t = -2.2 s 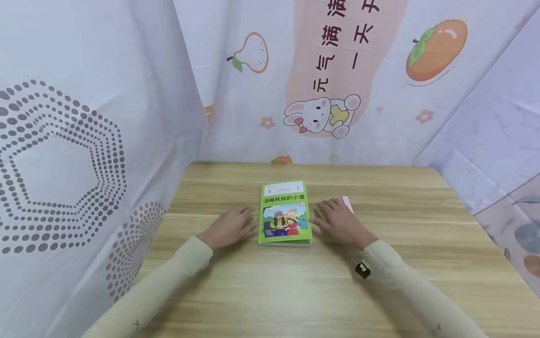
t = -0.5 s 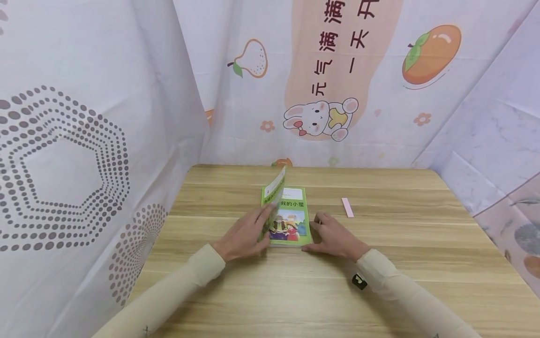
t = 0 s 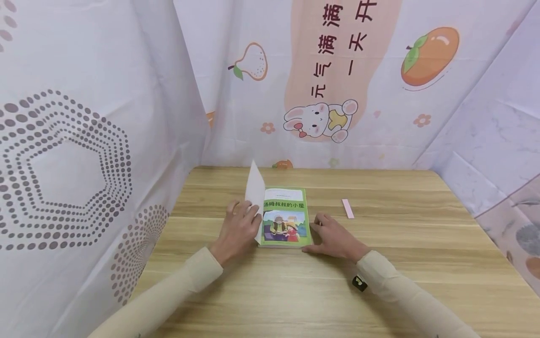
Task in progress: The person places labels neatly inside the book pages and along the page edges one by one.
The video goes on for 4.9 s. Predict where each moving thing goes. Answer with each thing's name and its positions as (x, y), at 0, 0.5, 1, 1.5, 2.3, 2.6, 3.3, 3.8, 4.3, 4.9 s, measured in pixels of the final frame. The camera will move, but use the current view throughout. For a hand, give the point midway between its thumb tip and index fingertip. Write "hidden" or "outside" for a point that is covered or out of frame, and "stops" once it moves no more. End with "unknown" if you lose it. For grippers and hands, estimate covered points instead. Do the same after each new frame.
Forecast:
green paperback book: (279, 216) (268, 215) (264, 215) stops
left hand: (253, 217) (241, 223) (264, 244) (266, 239) (265, 232) (264, 232) (257, 229) (261, 233) (260, 228) (258, 229)
right hand: (305, 239) (306, 240) (305, 240) (305, 240) (306, 241) (306, 241) (306, 241) (307, 242) (306, 239) (317, 229)

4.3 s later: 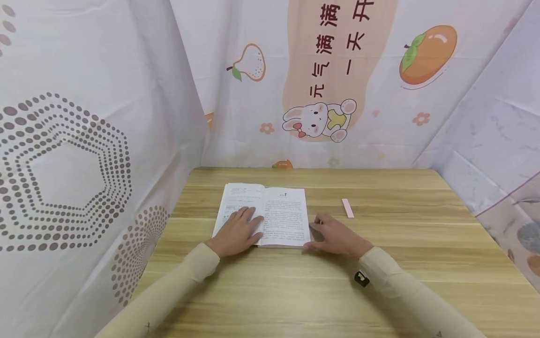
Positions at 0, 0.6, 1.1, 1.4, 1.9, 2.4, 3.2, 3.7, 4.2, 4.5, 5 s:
right hand: (306, 239) (316, 228) (339, 216) (349, 216) (353, 217) (352, 218) (351, 217) (350, 215) (346, 208) (343, 206) (349, 208)

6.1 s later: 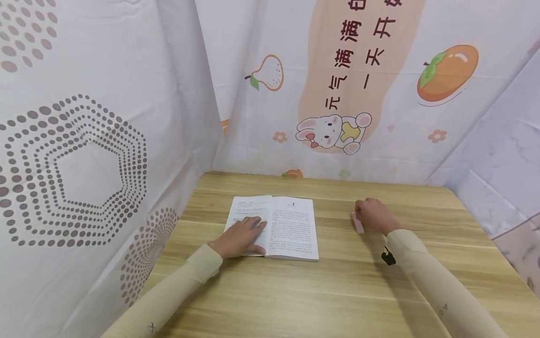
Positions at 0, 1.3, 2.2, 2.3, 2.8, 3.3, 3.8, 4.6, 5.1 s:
pink sticky label: (355, 213) (357, 212) (355, 209) (354, 209) (349, 208) (341, 207) (333, 206) (314, 206) (309, 206)
right hand: (358, 216) (359, 210) (352, 211) (350, 211) (342, 211) (334, 210) (327, 208) (313, 206) (307, 205)

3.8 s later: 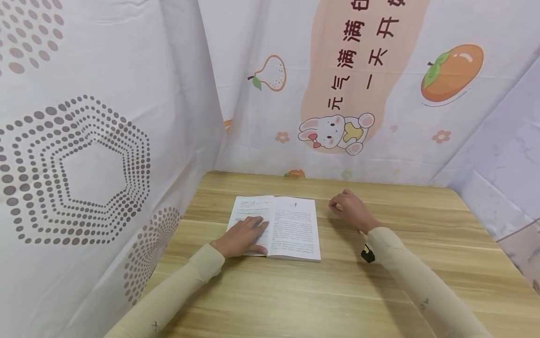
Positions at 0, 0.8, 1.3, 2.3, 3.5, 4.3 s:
pink sticky label: (336, 207) (316, 207) (311, 207) stops
right hand: (330, 208) (315, 206) (310, 206) (309, 210) stops

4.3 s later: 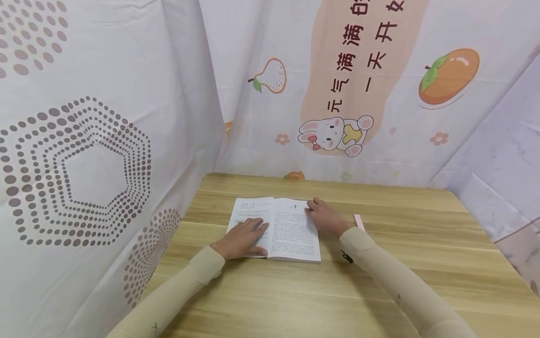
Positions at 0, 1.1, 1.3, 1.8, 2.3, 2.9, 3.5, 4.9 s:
right hand: (309, 213) (330, 221) (336, 221) (352, 224) (360, 233) (363, 233) (364, 233) (357, 222)

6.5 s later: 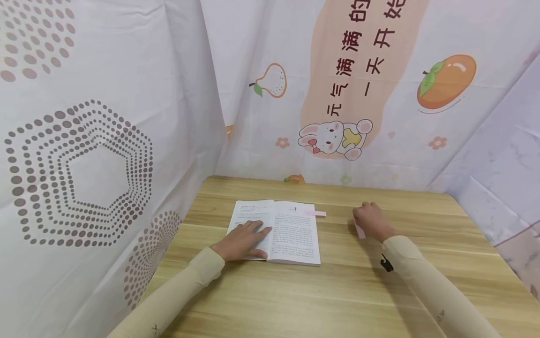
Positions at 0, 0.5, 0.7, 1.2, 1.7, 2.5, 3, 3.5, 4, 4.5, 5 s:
pink sticky label: hidden (358, 218) (358, 219) (358, 217) (360, 212) (352, 214) (344, 216) (332, 217) (319, 219) (313, 222) (312, 224)
right hand: (357, 220) (359, 220) (359, 219) (358, 218) (358, 212) (345, 216) (336, 217) (326, 218) (316, 220) (309, 223) (309, 226)

